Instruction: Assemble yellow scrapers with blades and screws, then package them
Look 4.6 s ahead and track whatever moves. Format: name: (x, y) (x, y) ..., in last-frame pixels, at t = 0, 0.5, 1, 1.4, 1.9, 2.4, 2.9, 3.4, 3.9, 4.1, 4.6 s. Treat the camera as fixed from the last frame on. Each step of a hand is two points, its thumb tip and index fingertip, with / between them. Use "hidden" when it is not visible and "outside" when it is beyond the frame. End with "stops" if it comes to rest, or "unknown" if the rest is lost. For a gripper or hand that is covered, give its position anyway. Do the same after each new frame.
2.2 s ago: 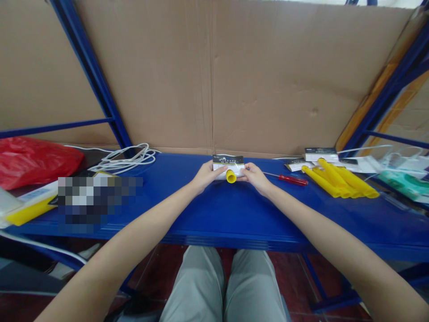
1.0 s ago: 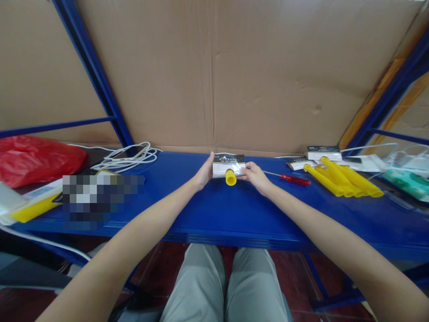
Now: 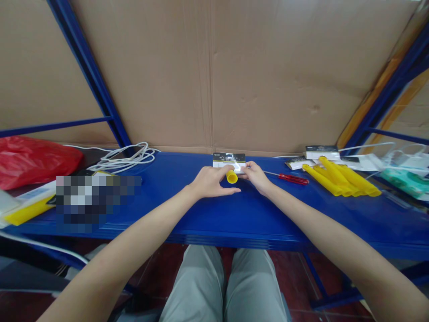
yellow plastic scraper: (232, 176) (233, 179) (239, 180) (244, 186) (249, 189) (233, 188) (237, 185) (245, 189) (250, 188) (252, 187) (257, 185)
black and white card sleeve: (229, 162) (232, 161) (241, 156) (240, 161) (238, 164) (233, 163) (228, 160) (229, 160) (232, 159) (232, 155) (235, 153)
left hand: (237, 188)/(235, 169) (228, 185)/(236, 177) (233, 188)/(243, 181) (240, 194)/(246, 189) (233, 187)/(241, 168) (232, 186)/(237, 162) (235, 187)/(232, 159) (235, 189)/(236, 163) (233, 187)/(238, 162) (234, 185)/(237, 160) (235, 184)/(238, 157)
right hand: (240, 167)/(244, 165) (243, 165)/(248, 163) (251, 160)/(256, 161) (252, 160)/(258, 160) (251, 164)/(255, 161) (246, 164)/(248, 162) (239, 162)/(241, 160) (235, 178)/(234, 167) (239, 180)/(231, 170) (239, 178)/(229, 169) (244, 179)/(234, 163)

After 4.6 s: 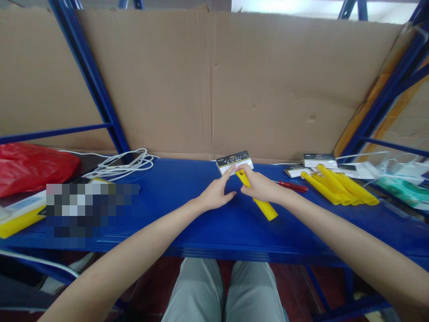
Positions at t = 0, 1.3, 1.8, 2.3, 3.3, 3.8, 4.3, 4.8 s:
yellow plastic scraper: (257, 194) hidden (338, 178) stops
black and white card sleeve: (235, 162) hidden (324, 158) stops
left hand: (234, 192)/(238, 165) (235, 202)/(244, 177) (235, 201)/(244, 179) (235, 199)/(244, 182) (204, 173)/(206, 169) (177, 174)/(160, 163) (184, 168)/(172, 157) (192, 168)/(198, 167)

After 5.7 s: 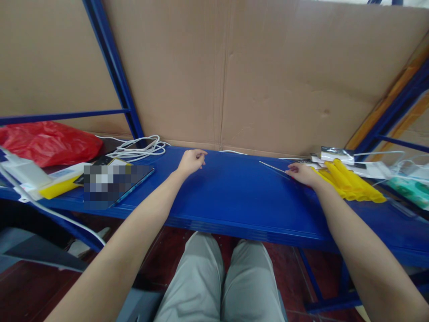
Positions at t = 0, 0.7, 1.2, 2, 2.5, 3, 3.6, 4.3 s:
yellow plastic scraper: (347, 174) (347, 173) (347, 173) (345, 174) (332, 161) (254, 150) (244, 162) (242, 169)
black and white card sleeve: (336, 154) (336, 154) (336, 155) (335, 156) (321, 145) (241, 143) (236, 152) (236, 156)
red-handled screwdriver: (288, 173) (296, 175) stops
left hand: (202, 157)/(208, 155) (205, 157)/(210, 157) (206, 158)/(211, 157) (206, 159)/(212, 158) (208, 160)/(213, 156) (226, 158)/(224, 145) (234, 166)/(236, 153) (240, 166)/(242, 161)
right hand: (287, 171)/(286, 168) (325, 168)/(340, 167) (338, 167)/(345, 166) (326, 166)/(336, 169) (320, 158)/(327, 162) (255, 154)/(257, 157) (245, 167)/(245, 164) (241, 163)/(246, 153)

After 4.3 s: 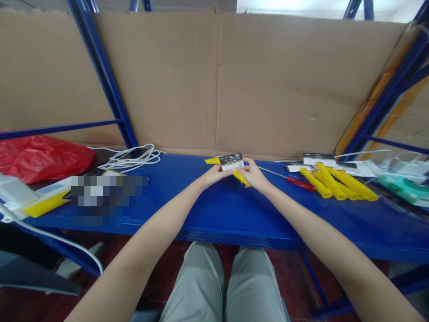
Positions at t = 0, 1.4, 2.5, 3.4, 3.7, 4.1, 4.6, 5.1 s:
yellow plastic scraper: (237, 174) (208, 163) (227, 178) (229, 183) (229, 184) (229, 185) (229, 185) (232, 181)
black and white card sleeve: (231, 162) (229, 164) (257, 162) (252, 161) (252, 159) (251, 161) (253, 159) (255, 159)
left hand: (236, 172)/(237, 167) (216, 151)/(224, 159) (234, 176)/(234, 175) (235, 180)/(235, 174) (235, 180)/(235, 174) (235, 180)/(235, 174) (235, 181)/(236, 175) (235, 180)/(238, 170)
right hand: (237, 168)/(241, 159) (244, 159)/(244, 162) (263, 162)/(263, 162) (259, 162)/(260, 161) (259, 162)/(257, 162) (259, 164)/(258, 167) (261, 157)/(258, 157) (251, 166)/(243, 165)

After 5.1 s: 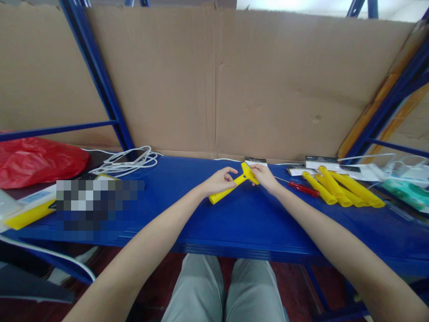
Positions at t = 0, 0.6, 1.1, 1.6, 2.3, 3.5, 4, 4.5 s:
yellow plastic scraper: (232, 186) (227, 166) (202, 185) (202, 189) (205, 190) stops
red-handled screwdriver: (293, 184) (293, 184) (290, 183) (272, 179) (269, 176) (267, 176) (262, 178) (263, 179)
left hand: (235, 185)/(238, 174) (227, 171)/(228, 155) (216, 171)/(214, 171) (218, 179)/(218, 179) stops
right hand: (252, 170)/(244, 168) (263, 167)/(259, 164) (287, 186)/(295, 188) (274, 183)/(274, 179) (269, 178)/(272, 175) (267, 180)/(269, 177) (258, 182)/(263, 183) (260, 184)/(264, 181)

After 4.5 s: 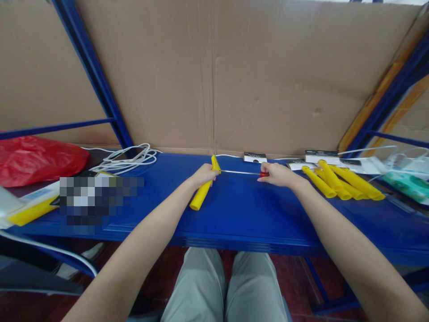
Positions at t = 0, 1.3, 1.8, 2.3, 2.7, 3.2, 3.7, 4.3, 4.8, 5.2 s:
right hand: (259, 179)/(263, 175) (258, 182)/(264, 185) (259, 184)/(265, 186) (258, 183)/(266, 184) (260, 183)/(265, 179) stops

